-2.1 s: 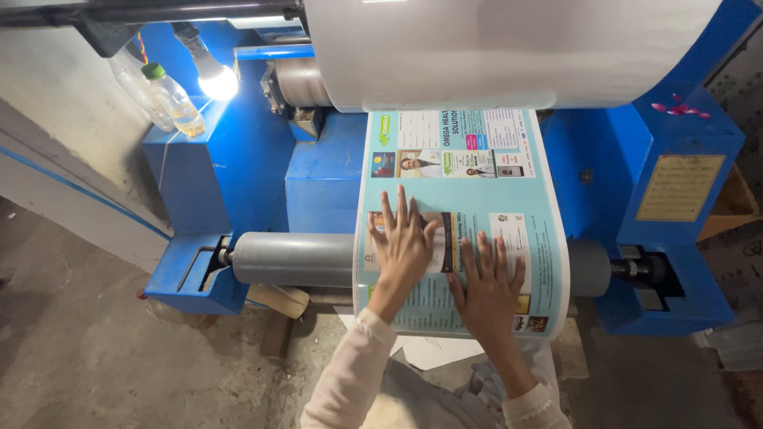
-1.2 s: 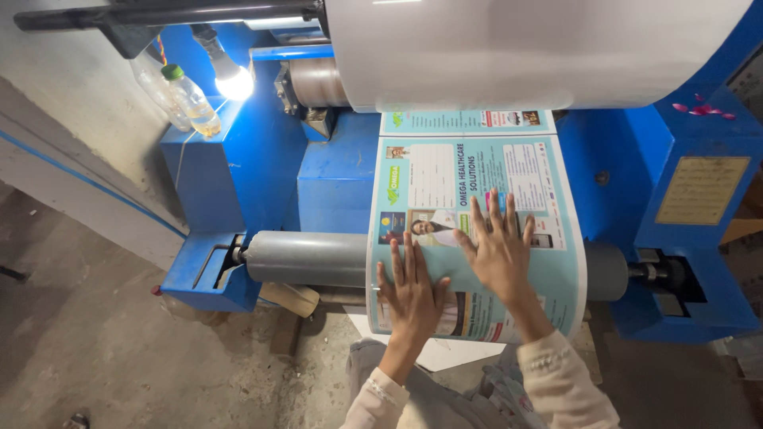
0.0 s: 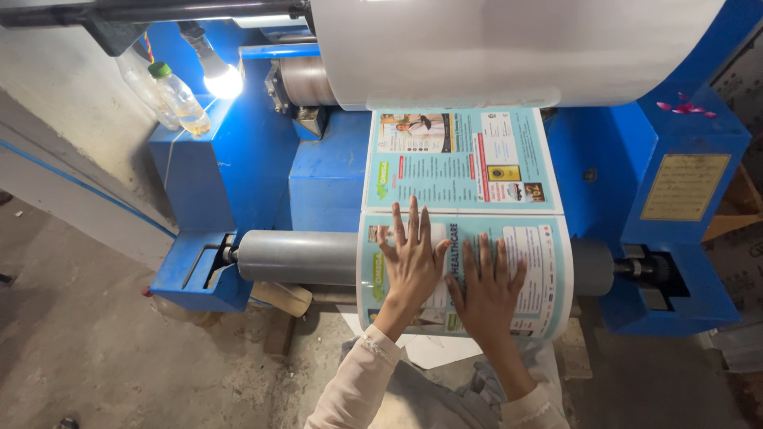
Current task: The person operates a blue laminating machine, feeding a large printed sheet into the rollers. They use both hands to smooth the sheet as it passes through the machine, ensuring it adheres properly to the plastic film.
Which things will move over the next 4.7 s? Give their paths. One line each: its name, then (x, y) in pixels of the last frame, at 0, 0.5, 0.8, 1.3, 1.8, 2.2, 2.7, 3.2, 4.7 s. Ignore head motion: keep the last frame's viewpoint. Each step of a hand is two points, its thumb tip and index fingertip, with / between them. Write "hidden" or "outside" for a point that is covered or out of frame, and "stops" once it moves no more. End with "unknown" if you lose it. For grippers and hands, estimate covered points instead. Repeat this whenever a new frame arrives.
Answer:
left hand: (446, 239)/(422, 208) (450, 225)/(425, 199) (452, 255)/(426, 225) (445, 305)/(423, 271) (443, 340)/(422, 309) (499, 323)/(483, 282) (415, 213)/(394, 190) (399, 269)/(378, 242) (423, 280)/(402, 247)
right hand: (449, 275)/(468, 242) (452, 325)/(467, 294) (453, 339)/(468, 307) (447, 274)/(458, 236) (478, 208)/(492, 180) (519, 246)/(544, 216) (513, 307)/(539, 277) (430, 228)/(444, 193) (426, 241)/(439, 205)

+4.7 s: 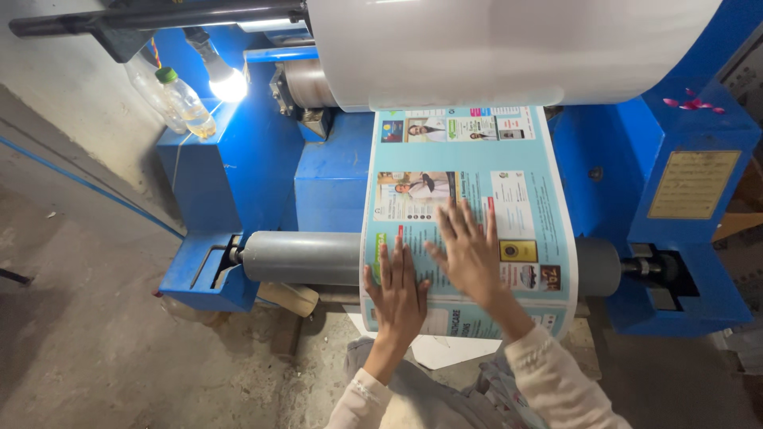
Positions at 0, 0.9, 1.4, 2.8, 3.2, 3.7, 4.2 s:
left hand: (424, 279)/(403, 247) (502, 263)/(475, 220) (422, 256)/(391, 224) (462, 216)/(440, 187) (420, 255)/(397, 228) (414, 299)/(392, 270) (495, 291)/(479, 252)
right hand: (427, 241)/(441, 205) (495, 283)/(522, 250) (461, 319)/(481, 283) (514, 285)/(552, 259) (462, 293)/(483, 260) (470, 207)/(502, 177) (516, 258)/(554, 229)

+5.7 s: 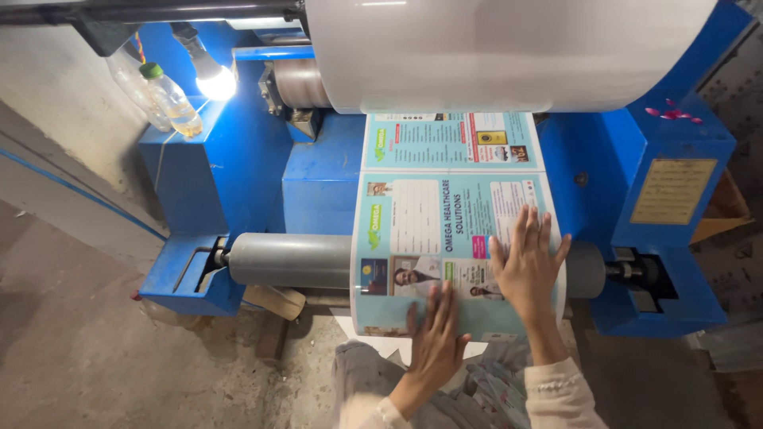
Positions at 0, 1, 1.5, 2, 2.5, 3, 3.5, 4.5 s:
left hand: (468, 335)/(450, 294) (419, 303)/(397, 274) (463, 340)/(432, 306) (468, 238)/(440, 204) (411, 273)/(389, 246) (422, 315)/(394, 288) (450, 218)/(433, 183) (392, 319)/(362, 294)
right hand: (493, 240)/(526, 208) (420, 259)/(442, 219) (513, 238)/(548, 210) (519, 287)/(554, 260) (423, 276)/(436, 241) (500, 236)/(531, 209) (511, 291)/(545, 264) (485, 222)/(520, 195)

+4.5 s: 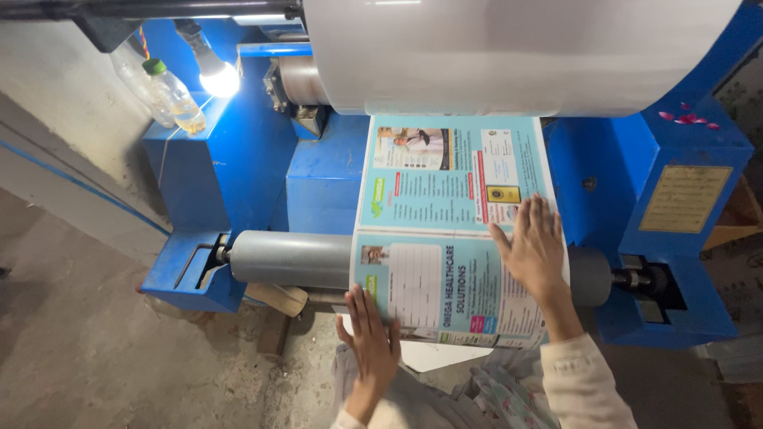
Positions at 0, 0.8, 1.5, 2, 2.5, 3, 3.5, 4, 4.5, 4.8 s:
left hand: (393, 320)/(364, 294) (434, 242)/(411, 210) (412, 335)/(383, 306) (449, 228)/(432, 200) (438, 265)/(417, 231) (436, 311)/(413, 278) (476, 289)/(459, 249) (410, 263)/(393, 236) (435, 269)/(429, 239) (391, 250)/(374, 225)
right hand: (492, 224)/(529, 196) (489, 319)/(518, 288) (448, 230)/(465, 197) (471, 294)/(488, 260) (446, 268)/(462, 229) (468, 223)/(495, 187) (475, 269)/(500, 234) (456, 324)/(482, 290) (445, 259)/(452, 225) (516, 261)/(534, 230)

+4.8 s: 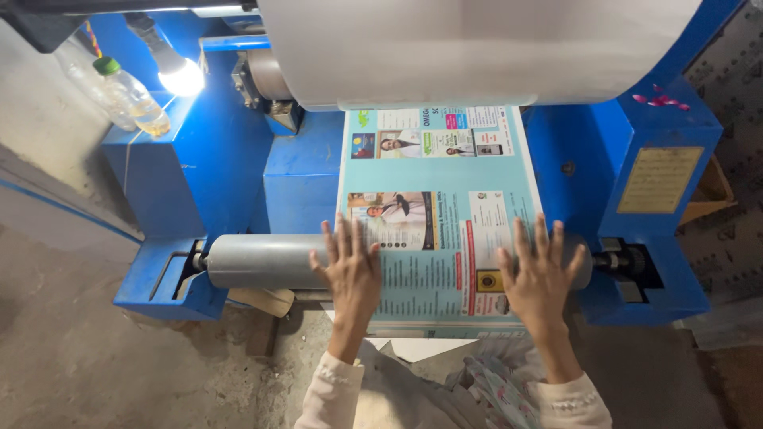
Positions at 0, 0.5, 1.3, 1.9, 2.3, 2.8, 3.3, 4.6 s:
left hand: (375, 244)/(356, 219) (434, 247)/(414, 216) (440, 258)/(406, 224) (377, 249)/(333, 230) (432, 233)/(412, 202) (435, 228)/(415, 201) (440, 276)/(419, 242) (432, 250)/(399, 217)
right hand: (501, 250)/(519, 218) (442, 255)/(448, 220) (447, 262)/(479, 226) (503, 258)/(552, 229) (442, 231)/(468, 197) (454, 302)/(474, 268) (451, 264)/(466, 231) (441, 339)/(453, 307)

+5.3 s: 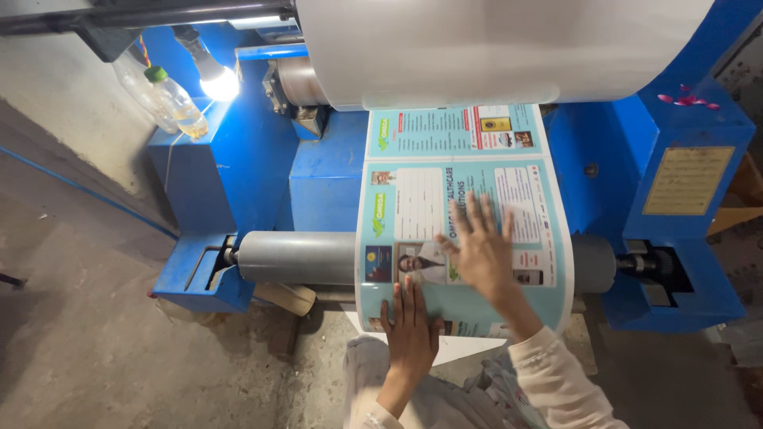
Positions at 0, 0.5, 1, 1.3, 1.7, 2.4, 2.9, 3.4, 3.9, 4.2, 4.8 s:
left hand: (438, 317)/(413, 285) (494, 316)/(464, 270) (408, 242)/(379, 219) (404, 269)/(377, 245) (433, 310)/(409, 279) (409, 232)/(375, 208) (417, 244)/(408, 216) (372, 270)/(351, 246) (395, 297)/(365, 274) (421, 308)/(392, 282) (434, 325)/(410, 294)
right hand: (438, 235)/(456, 197) (498, 279)/(527, 246) (450, 314)/(469, 274) (408, 262)/(414, 223) (476, 222)/(497, 190) (478, 301)/(501, 263) (434, 244)/(439, 212) (493, 268)/(491, 246) (478, 233)/(455, 218) (477, 231)/(454, 217) (429, 233)/(441, 204)

